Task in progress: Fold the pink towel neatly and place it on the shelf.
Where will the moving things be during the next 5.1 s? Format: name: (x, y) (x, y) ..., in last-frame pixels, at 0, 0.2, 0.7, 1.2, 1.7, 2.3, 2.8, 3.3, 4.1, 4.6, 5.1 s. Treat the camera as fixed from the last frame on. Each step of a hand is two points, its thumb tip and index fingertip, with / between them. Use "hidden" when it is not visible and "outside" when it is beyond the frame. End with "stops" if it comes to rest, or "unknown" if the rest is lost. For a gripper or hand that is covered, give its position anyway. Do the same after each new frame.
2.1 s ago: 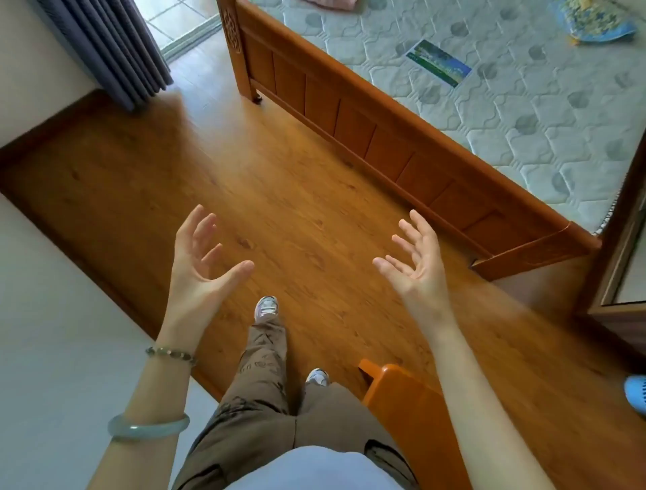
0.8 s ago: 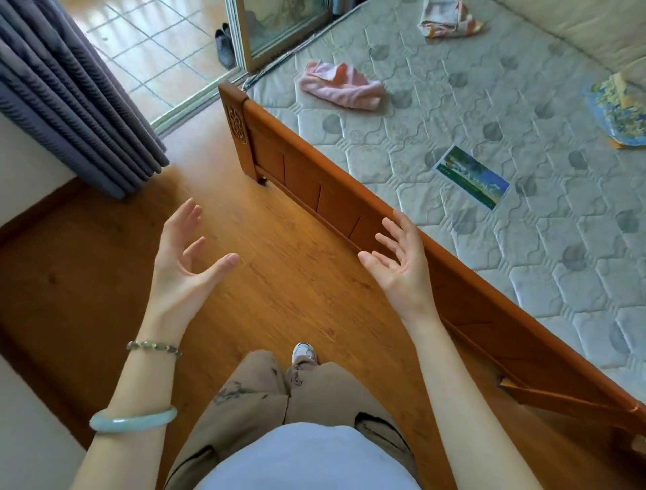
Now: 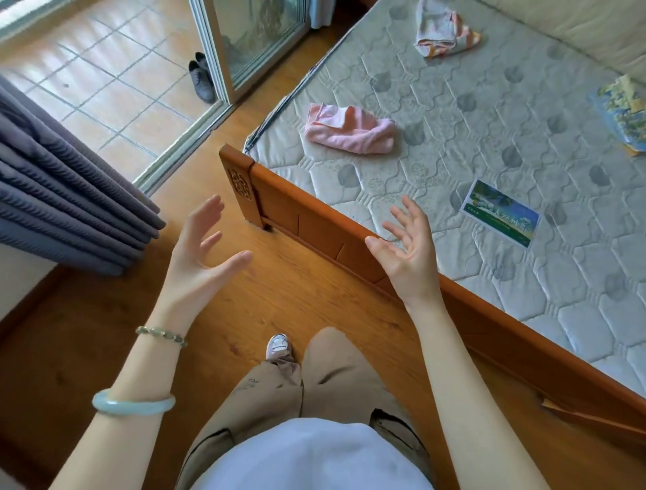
pink towel: (349, 129) (349, 129) (349, 129) (349, 129) (349, 129) (349, 129) (349, 129) (348, 134) (349, 123) (367, 48) (393, 5)
left hand: (256, 248)/(224, 194) (259, 207)/(235, 161) (298, 94)/(281, 55) (294, 39)/(287, 10) outside (339, 31)/(337, 42) (357, 120)/(344, 110) (348, 115)/(338, 115) (321, 115)/(325, 115) (322, 20)/(326, 20) outside
right hand: (368, 238)/(400, 194) (364, 204)/(397, 165) (379, 107)/(407, 83) (369, 59)/(399, 40) (362, 15)/(402, 8) (385, 67)/(401, 60) (391, 125)/(387, 119) (386, 128)/(385, 122) (397, 122)/(395, 122) (427, 64)/(421, 60) (464, 6)/(465, 7)

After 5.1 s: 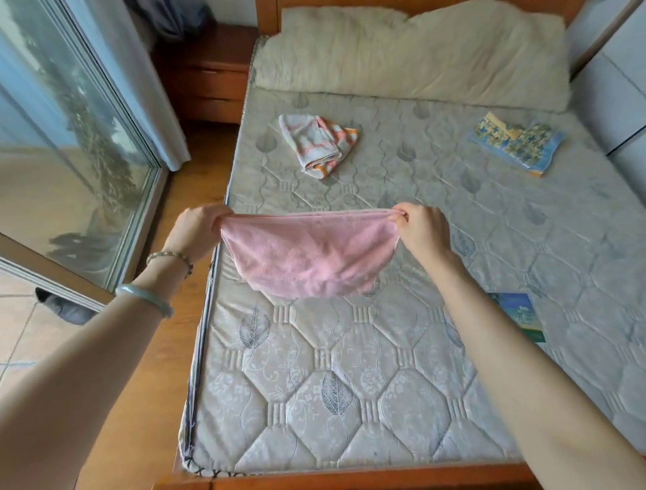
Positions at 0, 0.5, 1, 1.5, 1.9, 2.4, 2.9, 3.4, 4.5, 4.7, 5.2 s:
pink towel: (310, 253) (302, 298) (299, 378) (300, 359) (300, 347) (303, 342) (300, 346) (300, 346) (322, 328) (327, 331) (333, 339)
left hand: (216, 218)/(231, 213) (230, 332)/(241, 331) (225, 446)/(236, 450) (236, 376)/(244, 376) (243, 323)/(247, 323) (280, 324)/(269, 304) (288, 356)/(279, 331) (248, 349)/(235, 337) (322, 330)/(313, 324) (351, 349)/(349, 336) (329, 369)/(320, 316)
right hand: (397, 215)/(395, 210) (388, 330)/(375, 323) (374, 436)/(369, 443) (372, 372)/(363, 375) (362, 323)/(357, 320) (334, 322)/(335, 303) (322, 343)/(329, 321) (286, 332)/(298, 317) (333, 328)/(325, 330) (340, 328)/(341, 331) (348, 327)/(353, 308)

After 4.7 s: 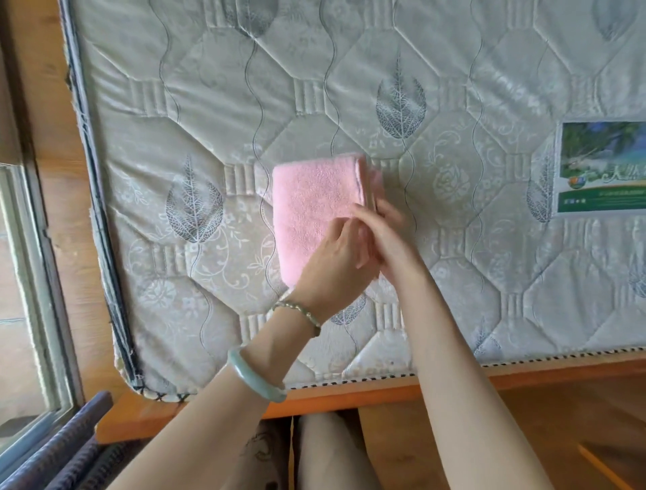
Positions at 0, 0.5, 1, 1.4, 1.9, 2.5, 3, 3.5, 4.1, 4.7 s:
pink towel: (325, 212) (336, 220) (334, 223) (335, 223) (340, 222) (337, 252) hidden hidden hidden outside
left hand: (371, 253)/(366, 226) (329, 274)/(310, 181) (339, 262)/(316, 191) (325, 224)/(296, 180) (324, 232)/(310, 246) (301, 258)/(281, 251) unknown
right hand: (348, 209)/(350, 213) (363, 203)/(374, 167) (344, 215)/(350, 182) (350, 210)/(367, 173) (367, 219)/(372, 217) (379, 255)/(392, 253) unknown

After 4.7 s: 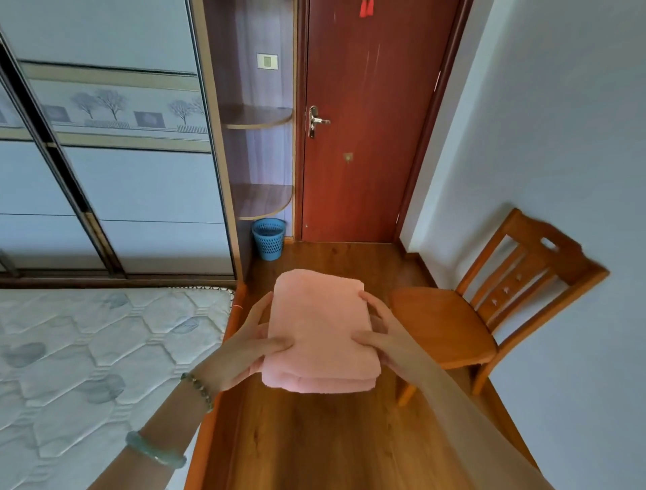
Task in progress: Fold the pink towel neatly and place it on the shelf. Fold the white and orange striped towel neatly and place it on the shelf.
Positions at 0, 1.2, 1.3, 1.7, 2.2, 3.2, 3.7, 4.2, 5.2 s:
pink towel: (320, 331) (312, 180) (308, 178) (291, 168) (274, 175) (259, 204) (260, 204) (260, 204) hidden
left hand: (296, 348)/(281, 291) (303, 182)/(291, 173) (300, 179)/(289, 171) (285, 168)/(276, 163) (272, 176)/(259, 173) (262, 206)/(252, 207) (261, 189)/(250, 195) (248, 144)/(223, 139) (289, 206)/(262, 217)
right hand: (346, 333)/(357, 295) (323, 178)/(326, 169) (319, 176)/(321, 168) (301, 169)/(303, 162) (282, 175)/(277, 170) (264, 205)/(261, 202) (264, 191)/(256, 187) (243, 148)/(224, 137) (258, 215)/(220, 190)

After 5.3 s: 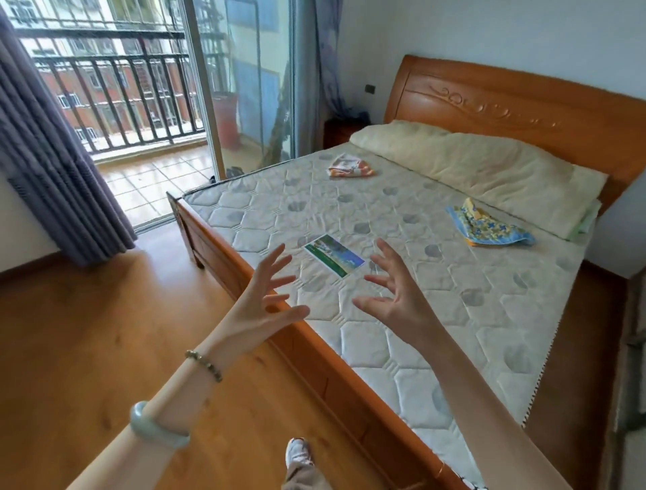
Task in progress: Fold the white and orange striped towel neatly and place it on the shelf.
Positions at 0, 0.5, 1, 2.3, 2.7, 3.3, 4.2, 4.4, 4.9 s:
left hand: (311, 310)/(286, 240) (210, 195)/(184, 161) (128, 152)/(102, 129) (113, 82)/(100, 65) (129, 76)/(128, 61) (173, 78)/(180, 63) (264, 69)/(278, 61) (282, 73)/(296, 62) (311, 87)/(326, 78)
right hand: (351, 300)/(376, 239) (240, 198)/(250, 153) (159, 162)/(159, 124) (130, 88)/(136, 68) (144, 80)/(156, 66) (182, 76)/(196, 66) (269, 74)/(282, 65) (284, 73)/(297, 67) (312, 88)/(322, 78)

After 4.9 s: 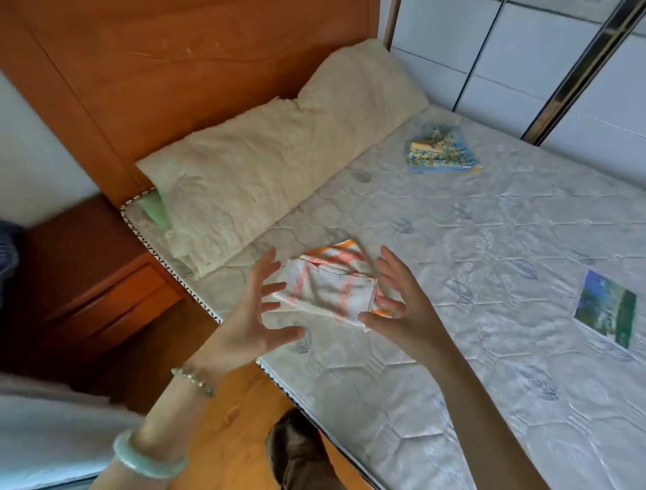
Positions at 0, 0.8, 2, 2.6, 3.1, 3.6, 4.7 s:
white and orange striped towel: (329, 283) (329, 283) (331, 279) (337, 272) (326, 294) (324, 290) (384, 203)
left hand: (305, 331)/(276, 247) (311, 245)/(311, 210) (292, 284)/(297, 281) (313, 255)/(313, 255) (283, 305)/(280, 308) (305, 261)/(304, 256) (340, 173)/(348, 163)
right hand: (360, 317)/(379, 251) (369, 249)/(380, 222) (372, 293)/(368, 288) (380, 287)/(378, 283) (342, 326)/(337, 325) (370, 280)/(376, 275) (466, 222)/(461, 214)

